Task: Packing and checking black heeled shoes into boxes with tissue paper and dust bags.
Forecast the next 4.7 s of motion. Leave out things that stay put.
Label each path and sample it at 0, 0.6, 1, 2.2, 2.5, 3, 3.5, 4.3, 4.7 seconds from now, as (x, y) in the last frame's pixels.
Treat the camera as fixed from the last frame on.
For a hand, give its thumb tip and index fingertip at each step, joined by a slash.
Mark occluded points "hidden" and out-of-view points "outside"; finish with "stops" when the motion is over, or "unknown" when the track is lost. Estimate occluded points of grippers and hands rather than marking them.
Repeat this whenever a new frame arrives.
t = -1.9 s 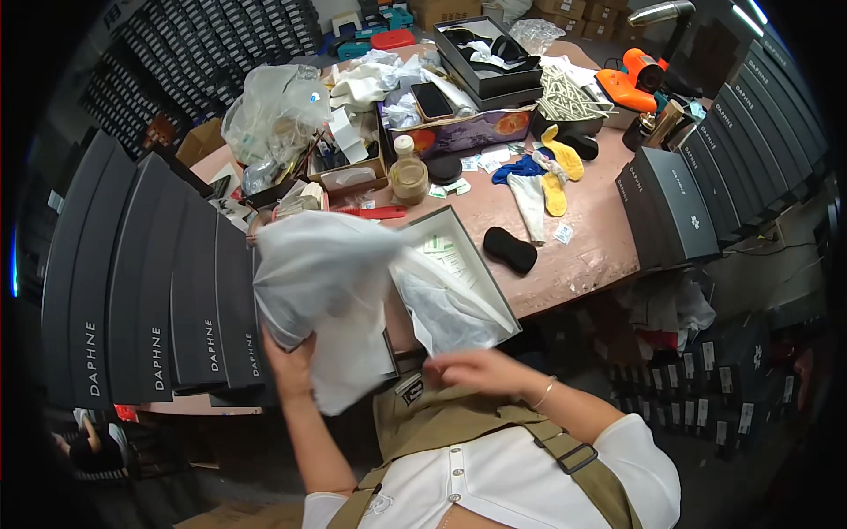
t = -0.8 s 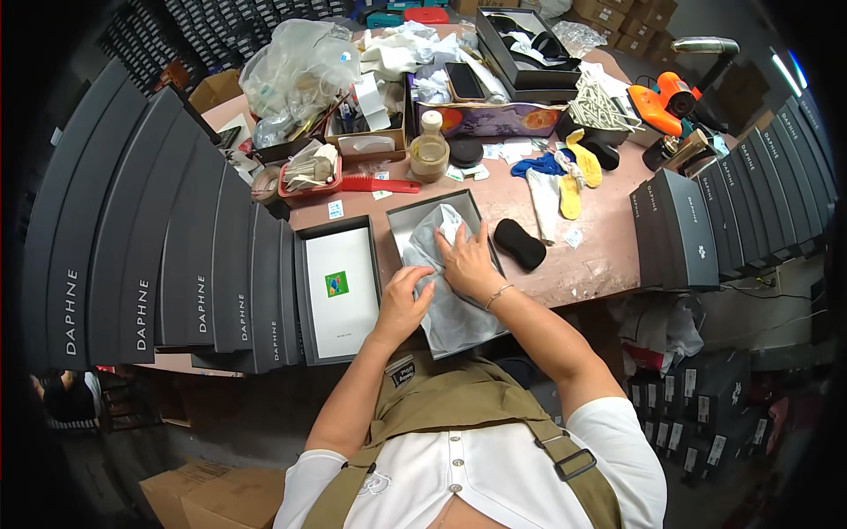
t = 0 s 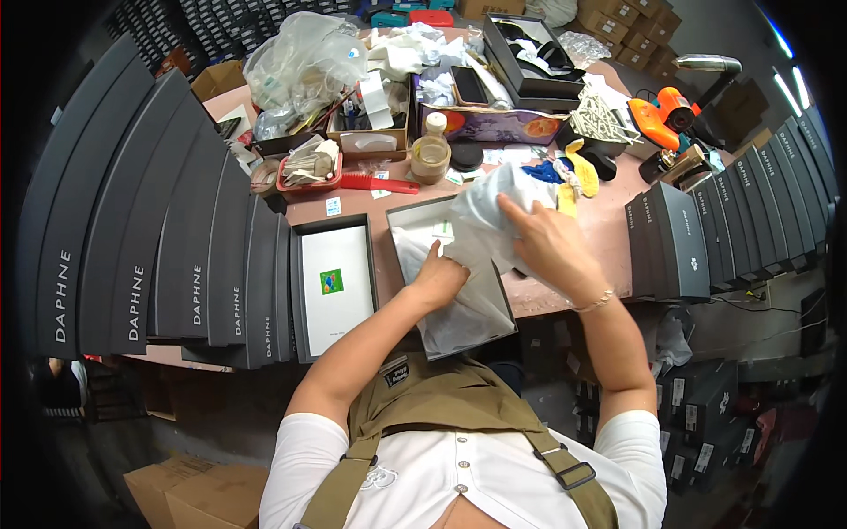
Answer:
shoe wrapped in white dust bag: (500, 214) (448, 256) hidden hidden hidden hidden hidden hidden hidden
grey shoebox base: (450, 276) (450, 276) (434, 286) (447, 285) (456, 289) (618, 242) (682, 232) stops
grey DAPHNE shoebox lid: (333, 287) (334, 279) (468, 265) (446, 276) (456, 286) (659, 235) (712, 224) stops
grey shoebox base: (77, 205) (77, 205) (77, 205) (77, 205) (77, 205) (77, 205) (77, 205) (105, 130) (255, 316)
grey DAPHNE shoebox lid: (46, 198) (46, 198) (46, 198) (46, 198) (46, 198) (46, 198) (46, 198) (70, 122) (239, 289)
left hand: (454, 285)/(457, 281) (379, 316)/(363, 310) (408, 309)/(385, 275) (385, 280)/(414, 274) (401, 272)/(430, 262) (508, 255)/(507, 209) (381, 303)/(381, 282) (380, 323)/(377, 301) (246, 304)/(232, 281)
right hand: (522, 236)/(502, 196) (456, 285)/(462, 253) (489, 268)/(507, 247) (490, 319)/(499, 274) (513, 354)/(524, 296) (694, 318)/(673, 293) (453, 198)/(464, 135) (72, 315)/(46, 329) (423, 356)/(392, 385)

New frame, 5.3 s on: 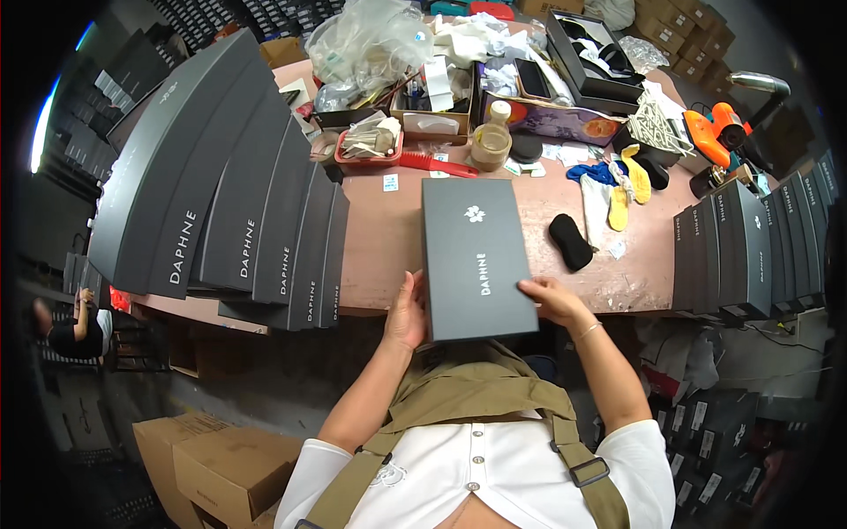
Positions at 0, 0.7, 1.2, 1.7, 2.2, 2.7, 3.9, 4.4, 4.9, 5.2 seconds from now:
grey shoebox base: (476, 275) (482, 254) stops
grey DAPHNE shoebox lid: (478, 259) (381, 253) stops
black heeled loafer: hidden hidden hidden hidden hidden (441, 249) (420, 298) (421, 312) stops
white dust bag: hidden (469, 266) (490, 254) (428, 243) (420, 266) (431, 302) (383, 237) stops
crumpled tissue paper wad: hidden hidden hidden hidden hidden hidden (421, 285) (459, 253) (492, 225) (492, 225)
left hand: (409, 271)/(431, 271) (386, 279)/(379, 243) (475, 274)/(470, 256) (420, 291)/(437, 274) (390, 298)/(404, 265) (414, 300)/(412, 277) (379, 267)/(421, 264) (372, 278)/(406, 272) (387, 265)/(419, 255) (374, 272)/(406, 262)
right hand: (523, 281)/(516, 284) (499, 265)/(501, 242) (506, 235)/(505, 216) (460, 263)/(474, 224) (474, 345)/(482, 316) (495, 309)/(502, 268) (463, 315)/(449, 291) (439, 320)/(436, 309) (434, 300)/(436, 292) (432, 312)/(427, 303)

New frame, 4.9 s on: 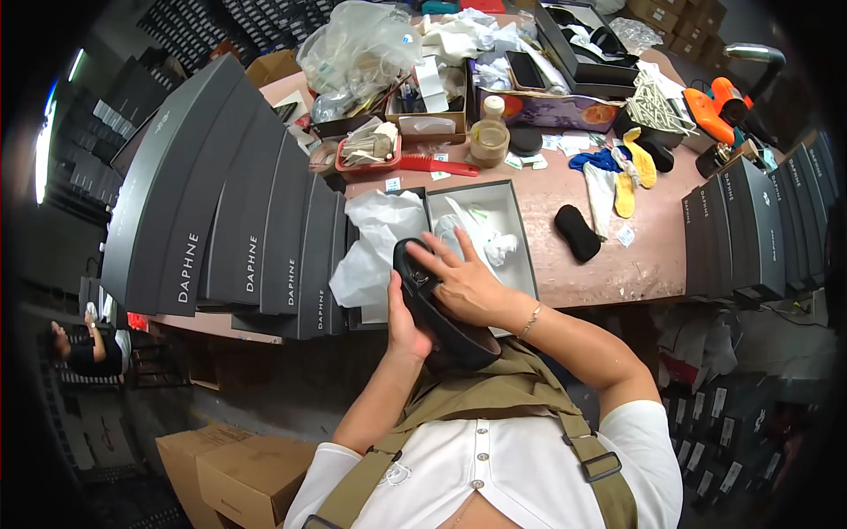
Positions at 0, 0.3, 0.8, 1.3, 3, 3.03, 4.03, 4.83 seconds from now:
black heeled loafer: (437, 307) (432, 311) (405, 273) (441, 308) (482, 397) (480, 398) (459, 382) (456, 341)
white shoe toe insert: hidden hidden hidden (510, 248) (510, 248) (510, 248) (510, 248) (488, 391)
left hand: (391, 271)/(423, 258) (379, 278)/(411, 265) (357, 295)/(384, 249) (403, 354)/(396, 256) (426, 500)/(455, 458) (426, 500)/(454, 460) (432, 436)/(443, 375) (414, 316)/(456, 311)
right hand: (440, 302)/(442, 294) (439, 314)/(434, 305) (437, 277)/(416, 272) (449, 319)/(426, 301) (563, 466)/(472, 448) (563, 464)/(473, 449) (474, 386)/(445, 408) (496, 379)/(479, 373)

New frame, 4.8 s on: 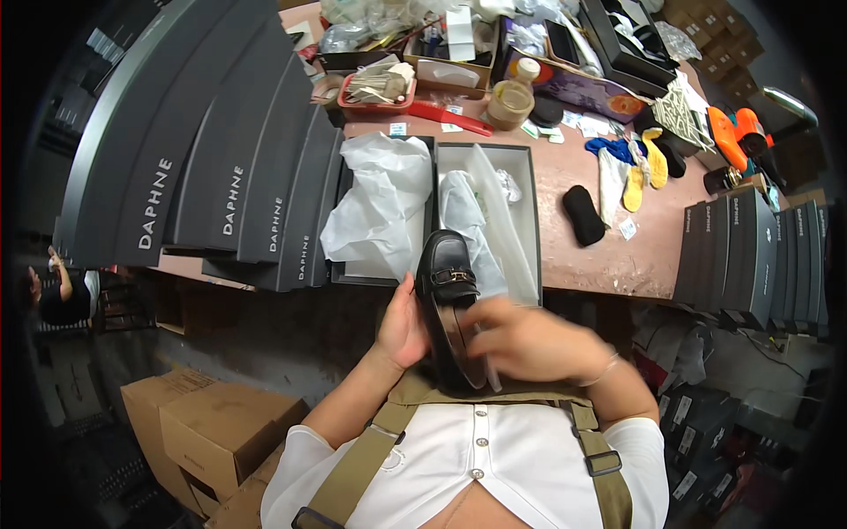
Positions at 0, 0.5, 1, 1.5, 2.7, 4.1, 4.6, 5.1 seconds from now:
black heeled loafer: (451, 307) (446, 314) (440, 294) (436, 268) (420, 247) (417, 181) stops
white dust bag: (468, 231) (468, 231) (468, 231) (468, 231) (468, 231) (464, 220) (443, 240) (384, 258)
crumpled tissue paper wad: (506, 186) (506, 186) (506, 186) (506, 186) (441, 278) hidden hidden hidden
white shoe toe insert: (491, 370) (458, 333) (445, 304) hidden hidden hidden hidden hidden
left hand: (409, 274)/(454, 274) (398, 279)/(448, 276) (383, 270)/(434, 266) (385, 262)/(424, 250) (421, 260)/(400, 231) (366, 209)/(321, 173) (417, 209)/(405, 181) (290, 230)/(323, 188)
right hand: (494, 355)/(479, 347) (481, 369)/(463, 348) (459, 343)/(460, 335) (441, 307)/(444, 303) (451, 304)/(442, 271) (465, 266)/(484, 218) (469, 245)/(463, 230) (453, 293)/(444, 261)

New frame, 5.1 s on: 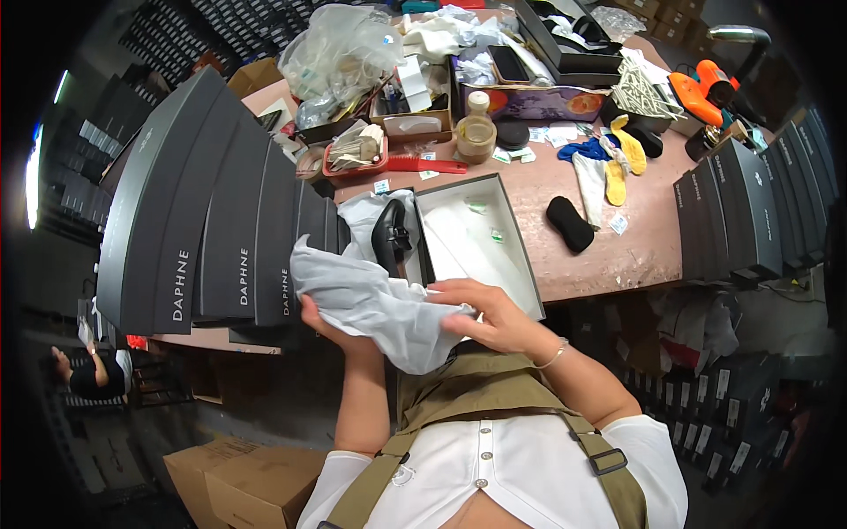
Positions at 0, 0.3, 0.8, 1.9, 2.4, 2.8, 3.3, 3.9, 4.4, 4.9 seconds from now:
black heeled loafer: hidden hidden (334, 207) (474, 247) (519, 285) (589, 247) (460, 263) (413, 287) (428, 309) (392, 285)
white dust bag: (377, 307) (378, 289) (405, 264) (425, 276) (451, 275) (367, 246) (461, 239) stops
crumpled tissue paper wad: hidden hidden hidden hidden hidden hidden (466, 258) (464, 285) (471, 274) (479, 263)
left hand: (296, 296)/(319, 255) (318, 306)/(339, 255) (351, 304)/(355, 232) (356, 275)/(381, 244) (373, 262)/(407, 240) (302, 245)/(339, 231) (412, 236)/(473, 230) (355, 266)/(404, 255) (377, 276)/(411, 256) (331, 273)/(383, 254)
right hand: (446, 326)/(434, 300) (422, 301)/(410, 280) (460, 281)/(467, 230) (487, 292)/(489, 302) (516, 321)/(505, 256) (657, 256)/(624, 247) (547, 315)/(509, 286) (483, 305)/(486, 298) (424, 296)/(429, 292) (473, 285)/(467, 264)

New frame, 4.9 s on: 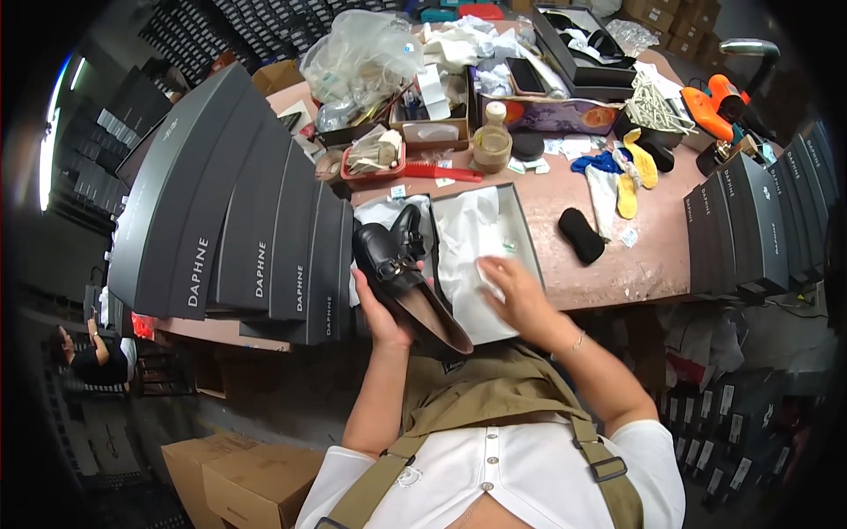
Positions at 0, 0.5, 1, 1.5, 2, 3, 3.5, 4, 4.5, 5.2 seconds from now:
black heeled loafer: (405, 286) (392, 304) (489, 352) (499, 370) (496, 374) (467, 341) (461, 333) (455, 336) (446, 336) (447, 332)
crumpled tissue paper wad: (492, 266) (500, 256) (500, 256) (500, 256) (500, 256) (500, 256) (500, 256) (500, 256) (491, 252) (451, 336)
white shoe toe insert: (491, 279) (506, 267) (530, 246) (530, 246) (530, 246) (541, 240) (501, 287) (457, 334) hidden hidden
left hand: (346, 271)/(397, 256) (358, 301)/(407, 247) (453, 411)/(464, 386) (459, 470)/(450, 464) (467, 480)/(462, 473) (424, 307)/(473, 306) (422, 310)/(463, 306) (411, 310)/(454, 304) (402, 312)/(452, 305) (409, 312)/(446, 305)
right hand: (485, 289)/(480, 268) (467, 290)/(419, 264) (508, 389)/(453, 349) (511, 438)/(445, 427) (482, 440)/(461, 430) (550, 244)/(549, 234) (480, 349)/(486, 345) (472, 351)/(476, 349) (499, 289)/(495, 262) (464, 362)/(457, 330)

